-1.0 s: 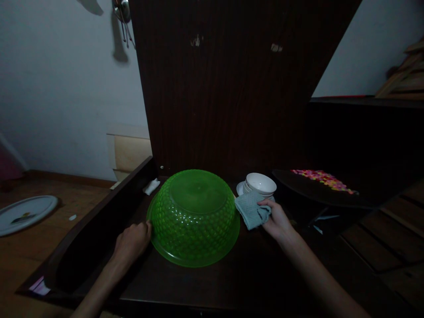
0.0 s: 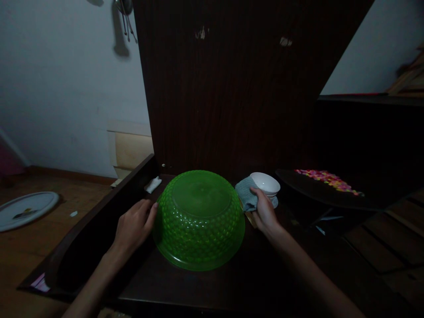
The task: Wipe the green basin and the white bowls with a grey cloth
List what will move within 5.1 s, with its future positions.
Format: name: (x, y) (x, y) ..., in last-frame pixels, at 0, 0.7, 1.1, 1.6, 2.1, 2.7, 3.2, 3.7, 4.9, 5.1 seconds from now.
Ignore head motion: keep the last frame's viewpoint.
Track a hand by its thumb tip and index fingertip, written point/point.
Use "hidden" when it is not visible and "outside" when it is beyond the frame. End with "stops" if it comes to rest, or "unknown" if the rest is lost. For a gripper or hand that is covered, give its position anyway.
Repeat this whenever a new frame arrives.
grey cloth: (247, 193) (228, 194) (225, 188) (217, 181) (210, 178) (206, 177) (188, 178) (177, 187) (193, 180) (201, 177)
left hand: (156, 205)/(155, 211) (174, 187)/(182, 175) (172, 188)/(183, 177) (173, 189)/(183, 177) (174, 188)/(181, 175) (171, 182)/(178, 175) (167, 179)/(176, 174) (163, 178)/(175, 175) stops
right hand: (249, 188)/(249, 186) (222, 204)/(216, 190) (217, 194)/(212, 184) (204, 182)/(203, 175) (193, 176)/(200, 168) (190, 177)/(200, 169) (171, 182)/(182, 171) (156, 201)/(166, 180) (183, 185)/(186, 174) (190, 179)/(195, 170)

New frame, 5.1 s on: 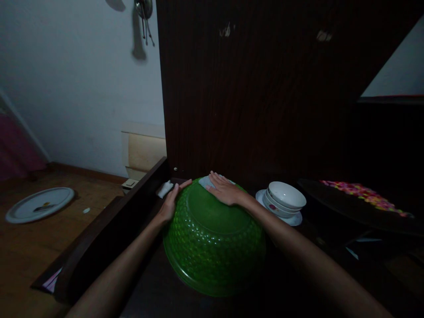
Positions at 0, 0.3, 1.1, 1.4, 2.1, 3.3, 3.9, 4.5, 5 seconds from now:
grey cloth: (215, 184) (218, 183) (193, 205) (193, 223) (200, 213) (220, 182) (213, 194) (204, 230) (221, 223)
left hand: (177, 184)/(191, 182) (185, 187)/(192, 182) (185, 191)/(194, 184) (186, 191)/(194, 184) (186, 192)/(194, 184) (189, 194)/(197, 190) stops
right hand: (204, 186)/(208, 176) (209, 184)/(210, 175) (180, 219)/(183, 197) (181, 241)/(176, 217) (193, 218)/(192, 199) (218, 181)/(218, 174) (208, 197)/(201, 188) (199, 247)/(189, 226) (219, 227)/(209, 211)

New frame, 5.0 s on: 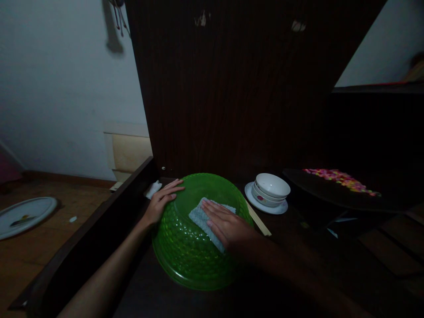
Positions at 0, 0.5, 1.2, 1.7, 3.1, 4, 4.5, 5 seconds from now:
grey cloth: (210, 219) (221, 187) (220, 182) (202, 208) (199, 214) (224, 210) (222, 180) (235, 175)
right hand: (207, 224)/(197, 208) (219, 187)/(213, 180) (220, 177)/(215, 179) (199, 213)/(188, 205) (197, 221)/(185, 211) (224, 215)/(213, 203) (224, 179)/(220, 179) (237, 170)/(235, 181)

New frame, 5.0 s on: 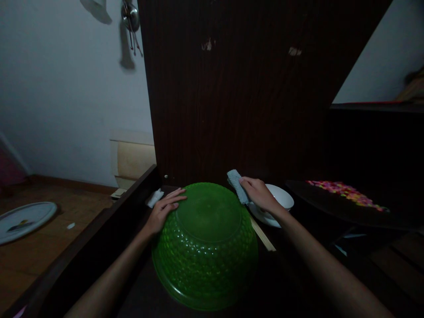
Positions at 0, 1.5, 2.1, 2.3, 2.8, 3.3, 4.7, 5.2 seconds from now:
grey cloth: (237, 185) (243, 181) (222, 232) (222, 228) (219, 207) (221, 188) (213, 190) (209, 191)
right hand: (239, 180)/(238, 191) (244, 176)/(242, 186) (217, 247)/(207, 223) (217, 236)/(208, 214) (214, 209)/(210, 194) (217, 183)/(214, 183) (214, 192)/(204, 186) (208, 195)/(203, 195)

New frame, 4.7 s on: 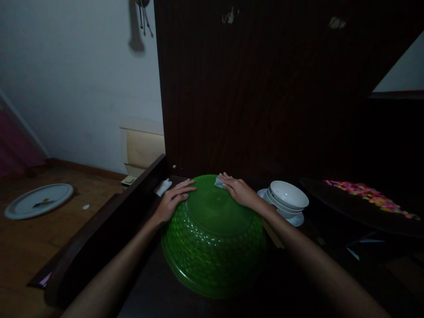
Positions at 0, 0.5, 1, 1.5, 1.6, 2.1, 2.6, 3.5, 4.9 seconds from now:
grey cloth: (222, 183) (219, 184) (207, 223) (204, 202) (203, 194) (205, 175) (192, 190) (223, 203) (221, 217)
left hand: (188, 195)/(197, 190) (188, 195)/(196, 190) (187, 194)/(195, 185) (187, 195)/(195, 185) (187, 195)/(195, 185) (187, 194)/(195, 185) (180, 186)/(185, 174) (183, 186)/(189, 177) (185, 189)/(189, 179)
right hand: (223, 185)/(213, 178) (217, 188)/(212, 187) (206, 240)/(190, 226) (201, 210)/(187, 200) (202, 201)/(191, 192) (206, 177)/(199, 173) (183, 197)/(175, 190) (224, 204)/(214, 195) (223, 214)/(211, 208)

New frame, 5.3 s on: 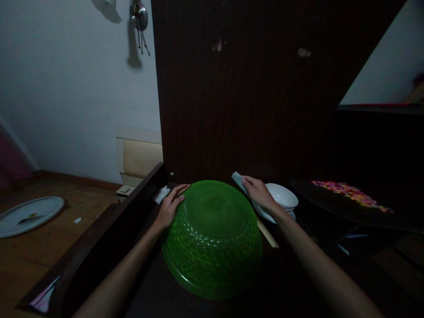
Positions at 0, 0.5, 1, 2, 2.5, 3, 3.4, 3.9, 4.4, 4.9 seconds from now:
grey cloth: (240, 182) (215, 192) (212, 236) (200, 194) (213, 233) (231, 192) (224, 216) (250, 208) (237, 202) (237, 246)
right hand: (240, 181)/(233, 180) (214, 195)/(206, 190) (212, 247)/(195, 239) (200, 198)/(191, 195) (212, 227)/(200, 227) (235, 191)/(227, 189) (221, 223)/(209, 214) (252, 198)/(241, 198) (237, 205)/(228, 201) (238, 235)/(223, 232)

